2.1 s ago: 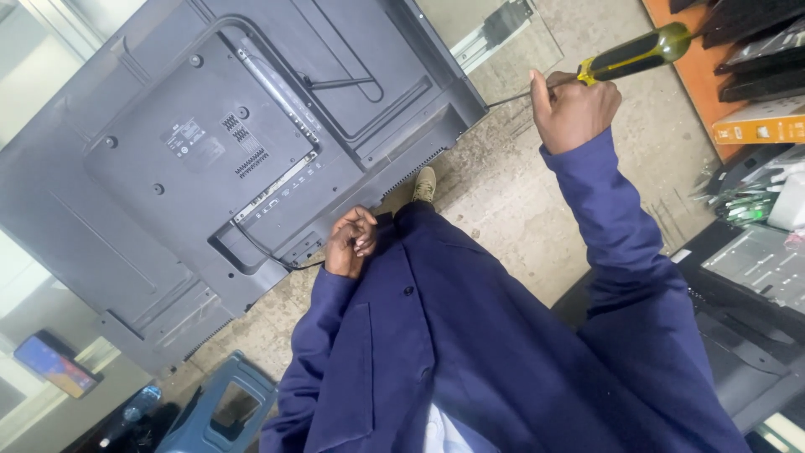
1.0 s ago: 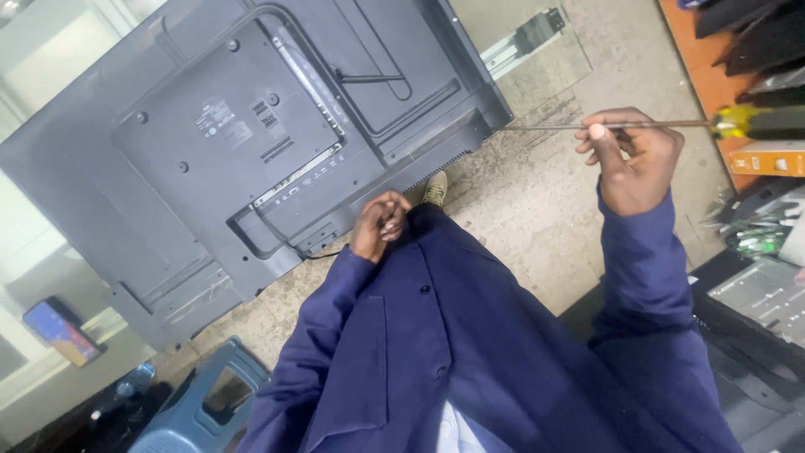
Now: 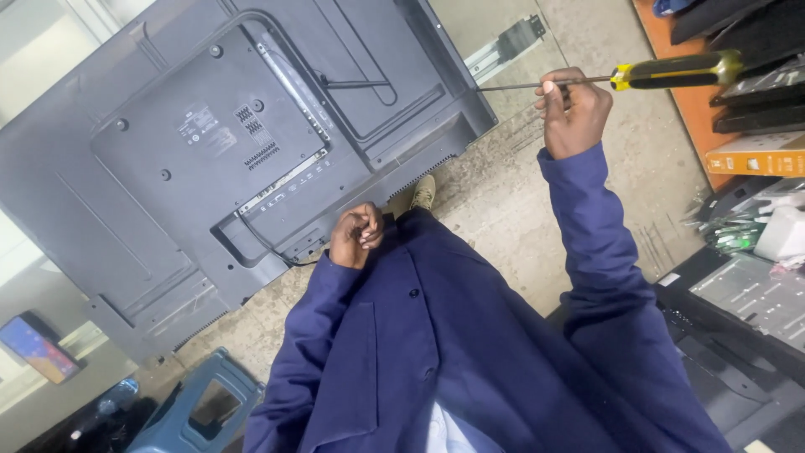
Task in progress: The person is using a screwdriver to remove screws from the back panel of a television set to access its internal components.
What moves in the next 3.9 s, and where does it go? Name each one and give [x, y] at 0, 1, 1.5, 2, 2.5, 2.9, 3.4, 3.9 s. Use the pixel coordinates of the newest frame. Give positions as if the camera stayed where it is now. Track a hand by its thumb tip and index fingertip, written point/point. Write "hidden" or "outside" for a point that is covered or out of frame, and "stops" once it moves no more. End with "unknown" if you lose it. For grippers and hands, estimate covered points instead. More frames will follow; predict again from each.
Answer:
long screwdriver with yellow and black handle: [616, 78] [559, 125] [581, 63] [560, 69] [553, 53] [568, 28] [579, 32] [584, 29]
right hand: [550, 77]/[541, 88] [516, 110]/[508, 113] [518, 41]/[544, 9] [606, 24]/outside outside/[581, 20] [513, 26]/[544, 66] [511, 57]/[520, 66] [519, 50]/[531, 68]

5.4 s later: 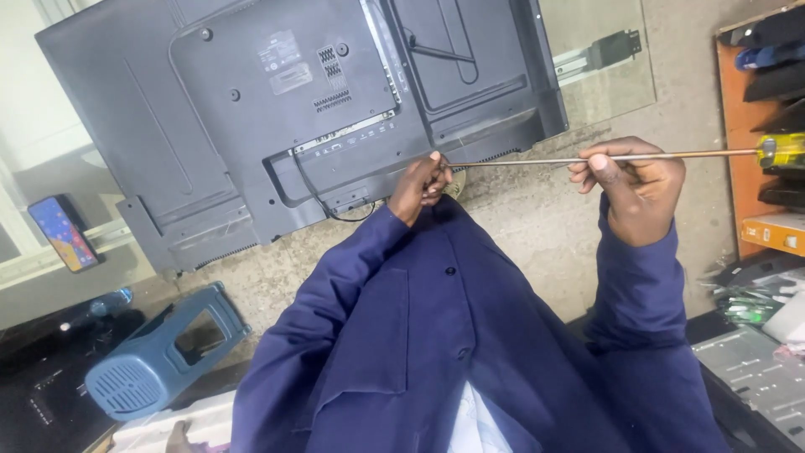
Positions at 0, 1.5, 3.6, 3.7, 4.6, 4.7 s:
long screwdriver with yellow and black handle: [723, 154] [602, 100] [667, 101] [650, 94] [656, 76] [656, 78]
left hand: [438, 154]/[449, 180] [412, 191]/[418, 197] [465, 339]/[499, 364] [465, 341]/[498, 367] [383, 241]/[397, 253] [381, 242]/[395, 253]
right hand: [592, 153]/[583, 153] [554, 70]/[593, 38] [707, 93]/[704, 104] [688, 73]/[682, 70] [567, 74]/[601, 119] [571, 85]/[591, 111]

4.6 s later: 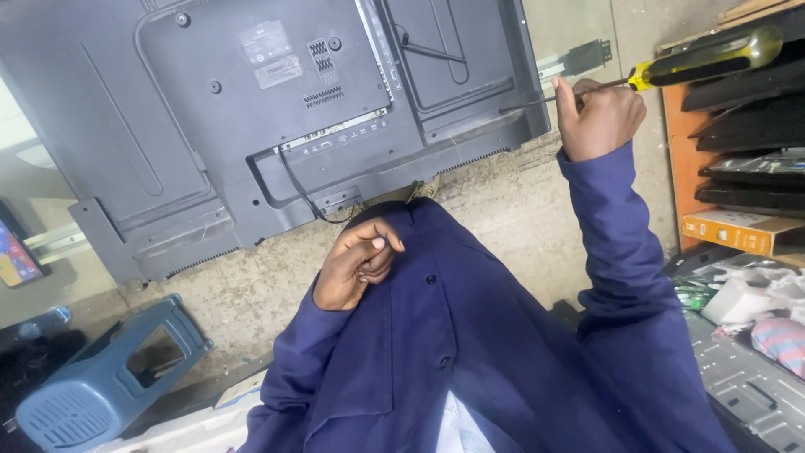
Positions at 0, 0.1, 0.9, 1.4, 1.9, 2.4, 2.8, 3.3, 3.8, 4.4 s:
long screwdriver with yellow and black handle: [635, 79] [635, 81] [685, 137] [646, 145] [591, 133] [555, 167] [515, 146] [467, 174] [487, 139] [525, 107]
left hand: [384, 238]/[399, 250] [382, 239]/[397, 250] [383, 172]/[403, 183] [389, 170]/[392, 188] [367, 196]/[379, 207] [384, 197]/[398, 196] [464, 151]/[459, 132] [464, 144]/[457, 143] [370, 162]/[382, 162] [311, 209]/[311, 189]
right hand: [553, 75]/[585, 119] [557, 86]/[575, 111] [577, 123]/[560, 128] [549, 135]/[534, 142] [514, 125]/[503, 134] [486, 147]/[480, 151] [456, 143]/[458, 143] [505, 213]/[525, 162] [594, 139]/[529, 121] [462, 121]/[470, 124]

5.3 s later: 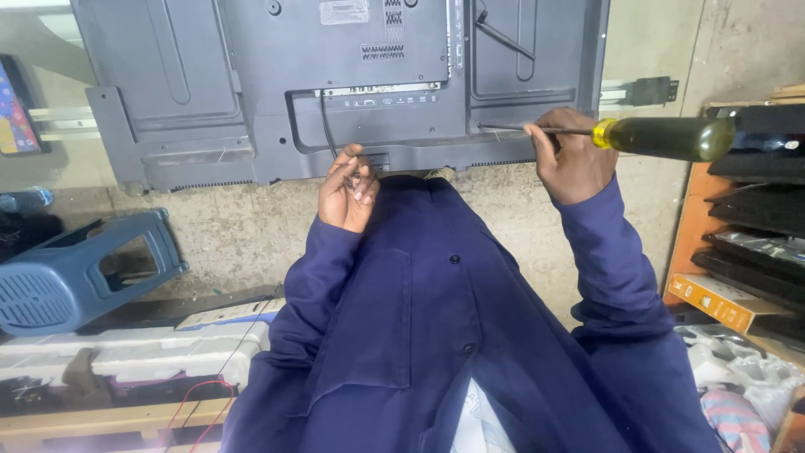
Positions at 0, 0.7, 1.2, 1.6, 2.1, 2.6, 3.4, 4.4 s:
long screwdriver with yellow and black handle: [601, 133] [611, 134] [694, 165] [677, 179] [580, 171] [349, 158] [281, 181] [92, 157]
left hand: [353, 163]/[359, 147] [354, 163]/[359, 147] [382, 152]/[397, 160] [407, 152]/[418, 167] [303, 142]/[314, 156] [181, 140]/[194, 155] [230, 147]/[243, 142] [266, 150]/[274, 145]
right hand: [525, 124]/[536, 133] [526, 119]/[539, 127] [572, 137]/[564, 153] [571, 161]/[556, 167] [478, 147]/[470, 149] [276, 135]/[274, 134] [231, 146]/[239, 149] [94, 211]/[99, 221]

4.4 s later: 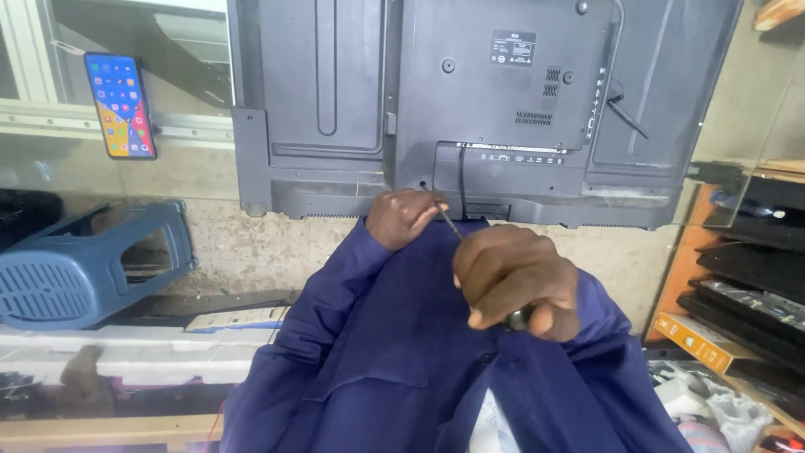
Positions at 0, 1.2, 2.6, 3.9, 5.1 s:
long screwdriver with yellow and black handle: [484, 268] [482, 234] [443, 229] [790, 222] outside
left hand: [442, 208]/[441, 202] [442, 198]/[433, 197] [434, 208]/[417, 192] [434, 173]/[433, 185] [469, 191]/[469, 179]
right hand: [532, 332]/[482, 325] [437, 216]/[430, 205] [435, 204]/[431, 193] outside outside

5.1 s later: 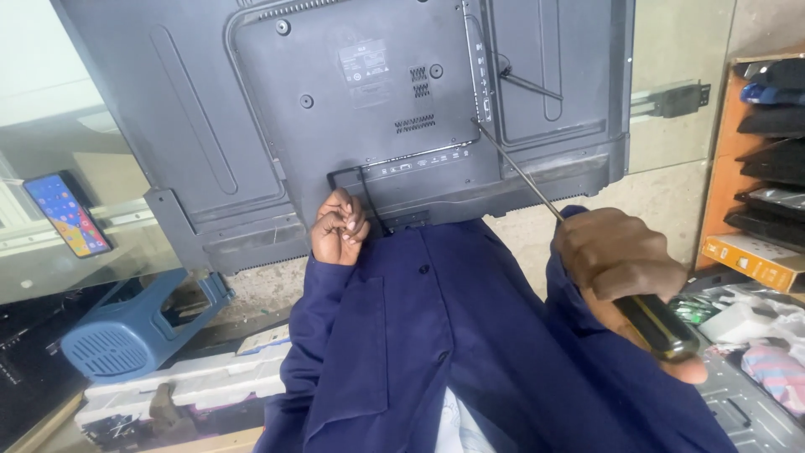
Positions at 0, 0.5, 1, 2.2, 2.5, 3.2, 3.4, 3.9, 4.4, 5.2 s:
long screwdriver with yellow and black handle: [581, 243] [559, 269] [607, 211] [586, 144] [625, 118] [639, 126] [656, 136] [671, 147] [675, 145] [665, 132]
left hand: [350, 223]/[346, 213] [348, 223]/[345, 211] [352, 222]/[349, 210] [344, 230]/[340, 218] [341, 229]/[339, 217] [341, 228]/[339, 216] [338, 224]/[340, 215] [367, 197]/[374, 209] [368, 201]/[375, 213] [370, 204]/[381, 212]
right hand: [712, 375]/[606, 299] [654, 360]/[583, 346] [770, 307]/[668, 269] [536, 115]/[566, 109] [524, 106]/[542, 139] [531, 125]/[533, 130] [551, 126]/[540, 134] [571, 134]/[559, 141] [573, 131]/[560, 137] [544, 117]/[564, 149]

